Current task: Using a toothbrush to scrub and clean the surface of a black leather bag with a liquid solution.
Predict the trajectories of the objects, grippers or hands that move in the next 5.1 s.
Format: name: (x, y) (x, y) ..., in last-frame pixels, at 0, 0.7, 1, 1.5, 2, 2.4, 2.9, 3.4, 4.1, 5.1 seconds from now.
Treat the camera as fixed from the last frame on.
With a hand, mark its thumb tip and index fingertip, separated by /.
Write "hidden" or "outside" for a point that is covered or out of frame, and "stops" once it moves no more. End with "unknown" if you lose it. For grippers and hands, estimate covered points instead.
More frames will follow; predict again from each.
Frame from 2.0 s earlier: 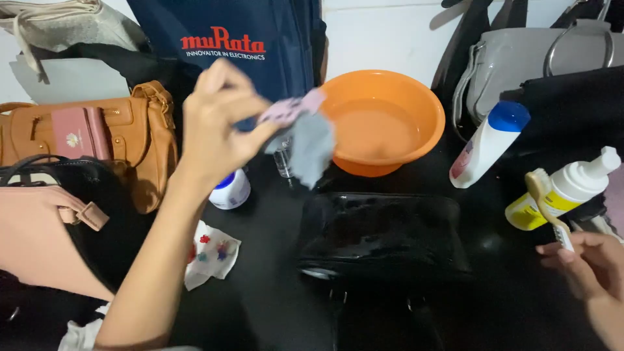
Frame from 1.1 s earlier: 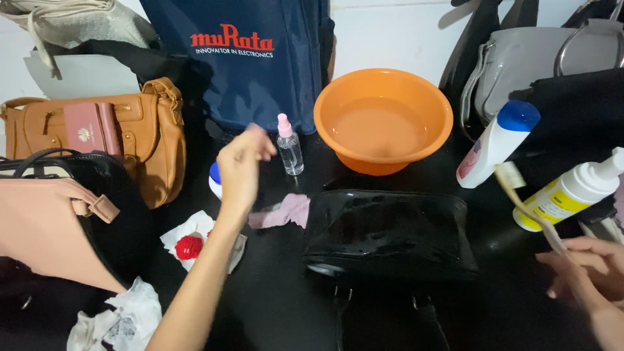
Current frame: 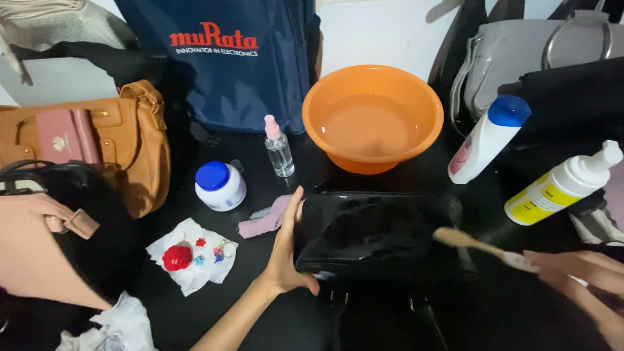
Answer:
wooden toothbrush: (497, 253) (508, 240) (510, 232) (504, 252) (493, 249) (509, 224) (500, 238) (500, 246) (504, 244) (459, 239)
right hand: (555, 284)/(529, 266) (548, 260)/(544, 255) (550, 253)/(535, 236) (544, 264)/(540, 257) (536, 254)/(515, 244) (553, 232)/(541, 218) (525, 253)/(510, 237) (517, 261)/(515, 261) (534, 260)/(507, 251) (484, 248)/(488, 242)

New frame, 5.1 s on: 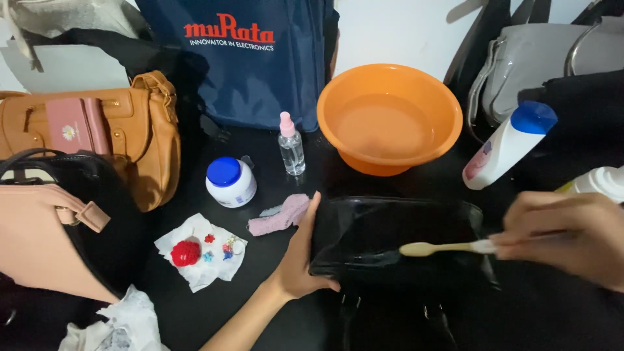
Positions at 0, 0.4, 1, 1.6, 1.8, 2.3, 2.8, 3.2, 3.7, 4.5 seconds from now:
wooden toothbrush: (473, 247) (483, 218) (441, 210) (409, 208) (420, 200) (402, 234) (416, 215) (406, 223) (410, 223) (400, 207)
left hand: (335, 287)/(316, 196) (335, 285)/(316, 193) (334, 287)/(314, 195) (335, 287)/(314, 193) (335, 287)/(314, 193) (337, 288)/(314, 194) (313, 283)/(313, 193) (312, 258)/(316, 193) (311, 255)/(314, 204) (308, 275)/(287, 189)
right hand: (499, 257)/(503, 251) (511, 223)/(517, 227) (466, 224)/(463, 212) (435, 221)/(428, 210) (445, 210)/(436, 193) (428, 238)/(423, 238) (443, 224)/(437, 213) (431, 233)/(430, 228) (436, 235)/(430, 221) (427, 224)/(420, 214)

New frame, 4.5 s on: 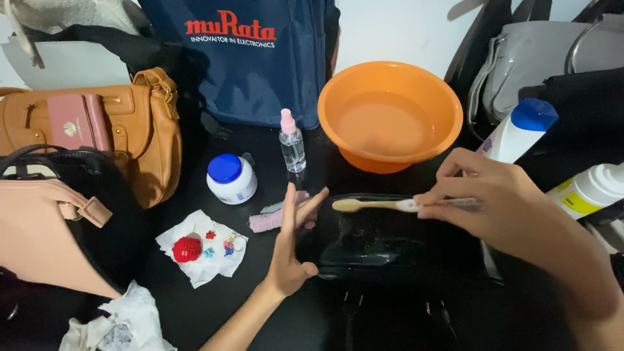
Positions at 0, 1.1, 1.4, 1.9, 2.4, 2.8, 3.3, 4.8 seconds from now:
wooden toothbrush: (402, 205) (421, 243) (406, 251) (414, 218) (417, 227) (406, 207) (414, 206) (444, 251)
left hand: (310, 272)/(289, 186) (349, 286)/(302, 190) (351, 287)/(305, 191) (365, 288)/(300, 189) (370, 292)/(301, 190) (369, 292)/(299, 191) (367, 293)/(302, 193) (352, 283)/(313, 194)
right hand: (428, 221)/(421, 211) (453, 252)/(440, 244) (438, 258)/(429, 258) (447, 222)/(440, 209) (437, 222)/(449, 214) (434, 207)/(436, 200) (440, 201)/(447, 205) (479, 254)/(474, 261)

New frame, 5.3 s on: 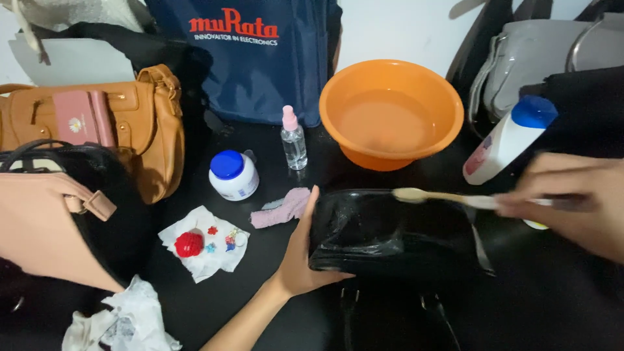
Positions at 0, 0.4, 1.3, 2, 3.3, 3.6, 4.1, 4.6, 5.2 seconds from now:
wooden toothbrush: (470, 200) (445, 205) (512, 220) (505, 231) (502, 248) (494, 252) (486, 251) (479, 269) (486, 256)
left hand: (351, 272)/(312, 189) (351, 273)/(312, 187) (353, 272)/(314, 188) (350, 272)/(312, 185) (352, 269)/(315, 186) (345, 265)/(315, 184) (345, 261)/(314, 186) (340, 256)/(316, 186) (342, 256)/(316, 185)
right hand: (496, 210)/(500, 216) (477, 220)/(479, 215) (551, 237)/(537, 233) (536, 254)/(517, 233) (521, 273)/(507, 259) (506, 277)/(501, 262) (494, 278)/(493, 264) (486, 299)/(479, 280) (492, 288)/(491, 279)

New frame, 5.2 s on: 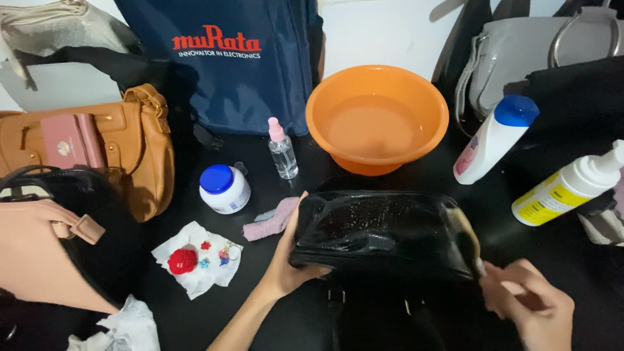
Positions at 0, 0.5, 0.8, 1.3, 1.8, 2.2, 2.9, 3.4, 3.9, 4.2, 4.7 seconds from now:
wooden toothbrush: (477, 255) (498, 274) (497, 263) (482, 255) (482, 246) (506, 253) (500, 245) (495, 232) (512, 224) (516, 268) (468, 228)
glossy black leather bag: (377, 236) (378, 237) (380, 237) (383, 239) (386, 238) (392, 242) stops
left hand: (331, 265)/(303, 195) (333, 266)/(304, 195) (335, 269)/(305, 196) (336, 274)/(308, 196) (344, 276)/(305, 199) (354, 280)/(306, 207) (350, 285)/(305, 208) stops
right hand: (484, 288)/(483, 279) (520, 295)/(508, 281) (527, 288)/(511, 269) (515, 277)/(496, 262) (532, 273)/(505, 249) (541, 278)/(539, 268) (528, 267)/(517, 257) (534, 253)/(520, 240) (545, 248)/(531, 239) (556, 292)/(535, 278) (507, 248)/(492, 231)

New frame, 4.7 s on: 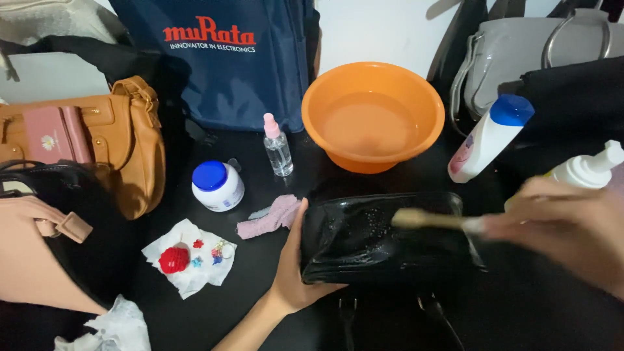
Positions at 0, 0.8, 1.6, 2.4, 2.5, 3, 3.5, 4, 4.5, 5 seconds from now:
wooden toothbrush: (464, 223) (450, 198) (422, 225) (403, 224) (406, 220) (496, 190) (483, 206) (476, 215) (486, 204) (478, 211)
left hand: (346, 282)/(301, 203) (344, 284)/(301, 202) (344, 284)/(301, 202) (340, 290)/(298, 201) (331, 298)/(296, 201) (297, 255)/(324, 259) (297, 259)/(303, 249) (301, 273)/(306, 261) (302, 264)/(313, 277) (307, 275)/(297, 283)
right hand: (502, 243)/(488, 225) (477, 214)/(468, 215) (446, 228)/(436, 227) (429, 230)/(420, 226) (438, 228)/(426, 216) (508, 217)/(484, 206) (490, 222)/(463, 229) (481, 229)/(466, 238) (491, 221)/(470, 227) (481, 226)/(464, 240)

